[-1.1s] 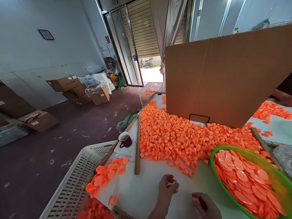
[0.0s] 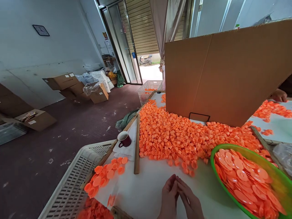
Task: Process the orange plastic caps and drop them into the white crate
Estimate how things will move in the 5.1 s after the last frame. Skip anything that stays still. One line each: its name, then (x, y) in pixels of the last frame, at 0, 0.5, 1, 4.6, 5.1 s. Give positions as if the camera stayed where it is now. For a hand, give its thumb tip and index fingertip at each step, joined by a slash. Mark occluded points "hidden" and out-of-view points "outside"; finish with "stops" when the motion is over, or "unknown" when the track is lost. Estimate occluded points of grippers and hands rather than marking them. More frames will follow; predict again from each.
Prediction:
handful of orange plastic discs: hidden hidden hidden (201, 185) (191, 186)
left hand: (177, 182)/(177, 177) (180, 186)/(177, 174) (181, 186)/(181, 186) unknown
right hand: (180, 194)/(175, 183) (184, 186)/(179, 181) (184, 186)/(180, 182) (203, 200)/(198, 186) (200, 207)/(191, 197)

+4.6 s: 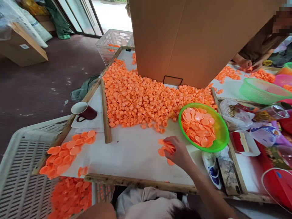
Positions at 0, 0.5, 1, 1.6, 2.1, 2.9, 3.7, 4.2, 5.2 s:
handful of orange plastic discs: (167, 148) (160, 147) (160, 148) (163, 157) stops
orange plastic cap: hidden hidden hidden hidden (142, 138) (149, 145) stops
right hand: (168, 149)/(165, 141) (166, 153)/(159, 148) (161, 156)/(158, 144) (155, 147)/(153, 142) (152, 143)/(153, 141) (151, 144)/(153, 143) (150, 144)/(151, 142) (149, 145)/(149, 142) (149, 147)/(149, 143)

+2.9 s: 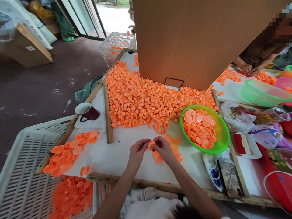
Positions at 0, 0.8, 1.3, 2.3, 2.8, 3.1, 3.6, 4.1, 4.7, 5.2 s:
orange plastic cap: (151, 145) (151, 143) (151, 144) (151, 145) (121, 145) hidden hidden hidden hidden hidden
orange plastic disc: (152, 145) (152, 143) (151, 143) (151, 144) (122, 144) hidden hidden hidden hidden hidden
orange plastic cap: hidden hidden hidden hidden hidden hidden hidden hidden (149, 131) (157, 140)
orange plastic disc: hidden hidden hidden hidden hidden hidden hidden (169, 145) (168, 142) (160, 140)
left hand: (149, 144)/(150, 141) (152, 146)/(150, 140) (150, 144)/(148, 140) (149, 142)/(149, 141) (123, 146)/(121, 143) unknown
right hand: (152, 145)/(154, 144) (151, 145)/(152, 143) (150, 146)/(150, 142) (150, 147)/(150, 144) (160, 144)/(160, 137) (169, 146)/(167, 143) (170, 145)/(167, 140) (172, 145)/(171, 145) (168, 142)/(169, 143) (160, 141)/(160, 139)

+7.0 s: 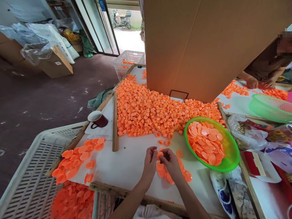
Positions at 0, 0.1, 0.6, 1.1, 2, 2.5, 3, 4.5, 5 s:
orange plastic disc: hidden hidden hidden hidden hidden hidden hidden (164, 148) (158, 150)
left hand: (156, 151)/(156, 149) (158, 152)/(158, 150) (161, 157)/(160, 153) (159, 153)/(159, 154) (158, 157)/(158, 154) (100, 157)/(99, 152) unknown
right hand: (160, 156)/(160, 155) (160, 156)/(161, 154) (161, 158)/(160, 154) (159, 155)/(158, 155) (159, 155)/(159, 158) (170, 162)/(168, 156) (177, 161)/(174, 159) (168, 149)/(166, 149) (164, 152)/(164, 151)

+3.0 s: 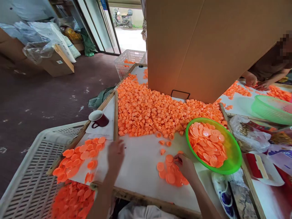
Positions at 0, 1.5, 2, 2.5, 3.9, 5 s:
orange plastic cap: hidden (159, 148) (158, 151) (158, 148) (162, 157) (159, 155)
orange plastic disc: hidden (165, 149) (159, 151) (159, 148) hidden (159, 155)
right hand: (177, 162)/(174, 160) (169, 150)/(167, 150) (165, 153)/(165, 152) (162, 158)/(159, 153) (164, 153)/(161, 154) (164, 152)/(163, 156)

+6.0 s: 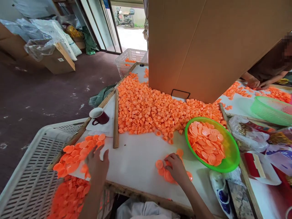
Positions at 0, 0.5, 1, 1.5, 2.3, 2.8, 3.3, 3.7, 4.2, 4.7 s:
orange plastic cap: hidden hidden (157, 140) (153, 139) (161, 146) (163, 149) (162, 150) (161, 150) (137, 149) hidden
orange plastic disc: hidden hidden hidden hidden (166, 146) (164, 149) (162, 150) (162, 149) (138, 149) hidden
left hand: (109, 149)/(107, 146) (172, 149)/(178, 146) (156, 142)/(159, 136) (154, 141)/(153, 136) (161, 148)/(159, 143) (161, 151)/(161, 145) (161, 152)/(163, 147) (160, 150)/(161, 148) (137, 150)/(135, 146) (120, 144)/(120, 138)
right hand: (167, 167)/(164, 161) (173, 166)/(168, 158) (170, 163)/(167, 155) (174, 154)/(171, 154) (169, 145)/(168, 147) (167, 149)/(166, 145) (163, 154)/(164, 150) (161, 153)/(163, 151) (167, 153)/(168, 146) (180, 153)/(177, 146)

